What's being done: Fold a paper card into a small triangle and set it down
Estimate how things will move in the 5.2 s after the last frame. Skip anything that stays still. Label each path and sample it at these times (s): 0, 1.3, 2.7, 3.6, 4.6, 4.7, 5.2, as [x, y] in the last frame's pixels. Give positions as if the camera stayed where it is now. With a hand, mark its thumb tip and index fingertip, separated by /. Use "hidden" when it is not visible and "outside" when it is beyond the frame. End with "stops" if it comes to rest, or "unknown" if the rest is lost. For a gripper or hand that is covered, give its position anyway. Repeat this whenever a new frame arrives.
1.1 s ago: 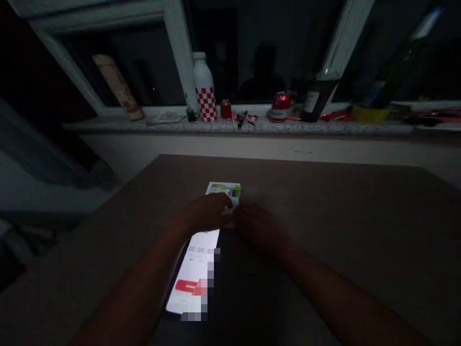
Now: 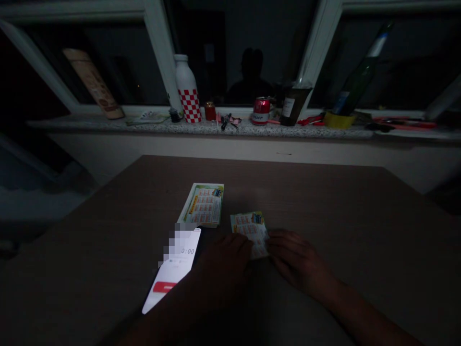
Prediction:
green and white printed paper card: [250, 234] [273, 246] [283, 254] [282, 254] [282, 254] [282, 253] [284, 250]
left hand: [247, 268]/[254, 252] [264, 251]/[255, 223] [268, 268]/[277, 253] [267, 271]/[277, 249] [271, 275]/[279, 251] [271, 274]/[278, 250] [264, 255]/[266, 237]
right hand: [273, 256]/[264, 250] [277, 251]/[269, 234] [284, 252]/[274, 241] [283, 252]/[274, 240] [287, 240]/[281, 222] [287, 241]/[280, 222] [284, 238]/[288, 218]

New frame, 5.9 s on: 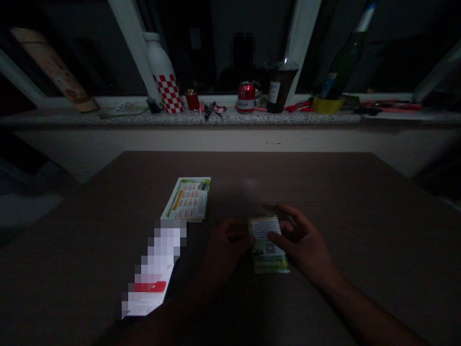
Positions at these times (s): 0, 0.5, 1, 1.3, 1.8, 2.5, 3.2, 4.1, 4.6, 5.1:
left hand: [255, 237]/[245, 226] [255, 238]/[244, 227] [255, 238]/[244, 228] [255, 239]/[244, 228] [255, 239]/[243, 228] [256, 239]/[243, 227] [256, 238]/[244, 227] [255, 238]/[243, 227] [252, 237]/[237, 231] [247, 233]/[235, 229]

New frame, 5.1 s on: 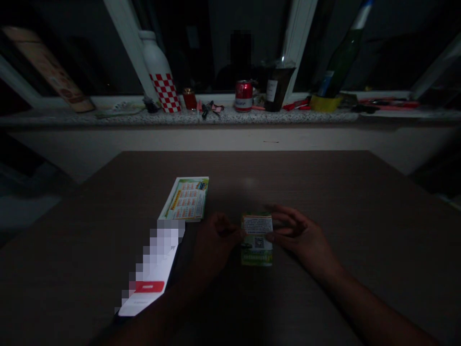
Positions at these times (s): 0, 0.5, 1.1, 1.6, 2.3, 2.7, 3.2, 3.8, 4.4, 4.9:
green and white printed paper card: [257, 239] [257, 241] [250, 248] [251, 249] stops
left hand: [244, 232]/[233, 228] [244, 234]/[234, 228] [236, 241]/[237, 242] [238, 240]/[238, 241] [252, 263]/[255, 266] [254, 263]/[257, 265] [254, 266]/[256, 268] [251, 265]/[255, 265] [251, 262]/[255, 264] [250, 260]/[257, 262]
right hand: [267, 236]/[274, 208] [268, 236]/[272, 209] [265, 244]/[259, 228] [264, 248]/[256, 232] [266, 245]/[262, 228] [266, 240]/[264, 220] [264, 232]/[266, 218] [262, 226]/[266, 216] [263, 242]/[259, 225] [269, 247]/[258, 226]

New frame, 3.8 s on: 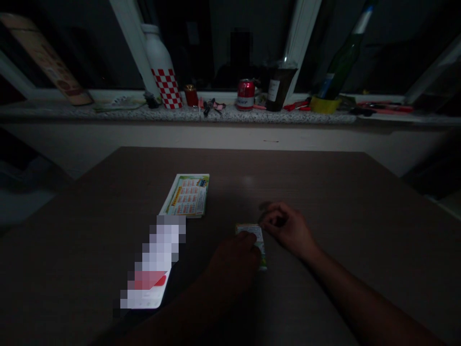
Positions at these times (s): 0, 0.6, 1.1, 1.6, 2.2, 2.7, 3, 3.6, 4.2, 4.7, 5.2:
green and white printed paper card: [252, 243] [254, 243] [255, 243] [257, 243] [256, 243] [256, 243] [257, 243] [259, 231] [268, 234] [267, 239] [268, 242]
left hand: [252, 259]/[256, 259] [252, 255]/[256, 258] [251, 253]/[257, 256] [253, 252]/[260, 253] [252, 253]/[258, 255] [263, 263]/[262, 256] [266, 271]/[262, 255] [257, 240]/[262, 241] [259, 250]/[263, 239] [259, 247]/[264, 247] [265, 253]/[270, 253]
right hand: [263, 222]/[266, 212] [264, 237]/[260, 220] [269, 242]/[259, 221] [270, 255]/[257, 225] [271, 266]/[256, 226] [270, 235]/[259, 223] [271, 235]/[260, 226] [272, 237]/[266, 234] [283, 239]/[281, 237] [274, 248]/[275, 248] [270, 251]/[273, 252]

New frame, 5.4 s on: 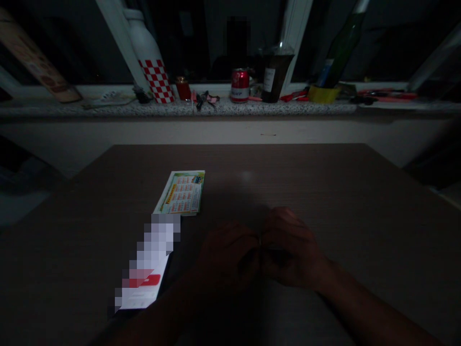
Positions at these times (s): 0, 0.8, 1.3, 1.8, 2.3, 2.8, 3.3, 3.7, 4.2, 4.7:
green and white printed paper card: [260, 241] [263, 239] [260, 235] [261, 241] [259, 242] [259, 243] [261, 238] [268, 233] [265, 258] [260, 261]
left hand: [257, 251]/[261, 255] [248, 243]/[252, 243] [244, 241]/[249, 240] [251, 252]/[257, 246] [254, 253]/[259, 252] [248, 251]/[254, 248] [232, 241]/[237, 237] [246, 236]/[247, 215] [245, 224]/[248, 228] [252, 233]/[253, 239]
right hand: [262, 250]/[264, 251] [279, 239]/[281, 243] [278, 244]/[277, 244] [268, 249]/[269, 251] [262, 253]/[262, 255] [266, 253]/[270, 253] [283, 240]/[286, 244] [283, 236]/[287, 240] [281, 242]/[271, 230] [275, 281]/[269, 267]

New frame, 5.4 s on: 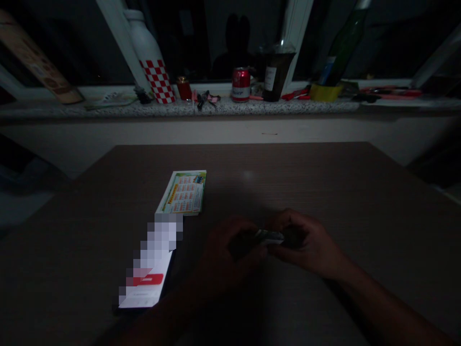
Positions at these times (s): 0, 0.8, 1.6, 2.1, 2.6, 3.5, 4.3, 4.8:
green and white printed paper card: [269, 237] [266, 241] [266, 242] [261, 242] [261, 243] [259, 242] [256, 242] [257, 239]
left hand: [263, 249]/[260, 236] [254, 238]/[258, 238] [256, 238]/[258, 239] [254, 238]/[258, 240] [249, 234]/[252, 236] [249, 232]/[250, 233] [240, 228]/[242, 229] [245, 227]/[247, 229]
right hand: [269, 247]/[272, 236] [272, 243]/[266, 232] [272, 240]/[266, 233] [273, 243]/[269, 241] [274, 241]/[269, 232] [275, 235]/[269, 237] [277, 229]/[272, 232] [268, 236]/[264, 242]

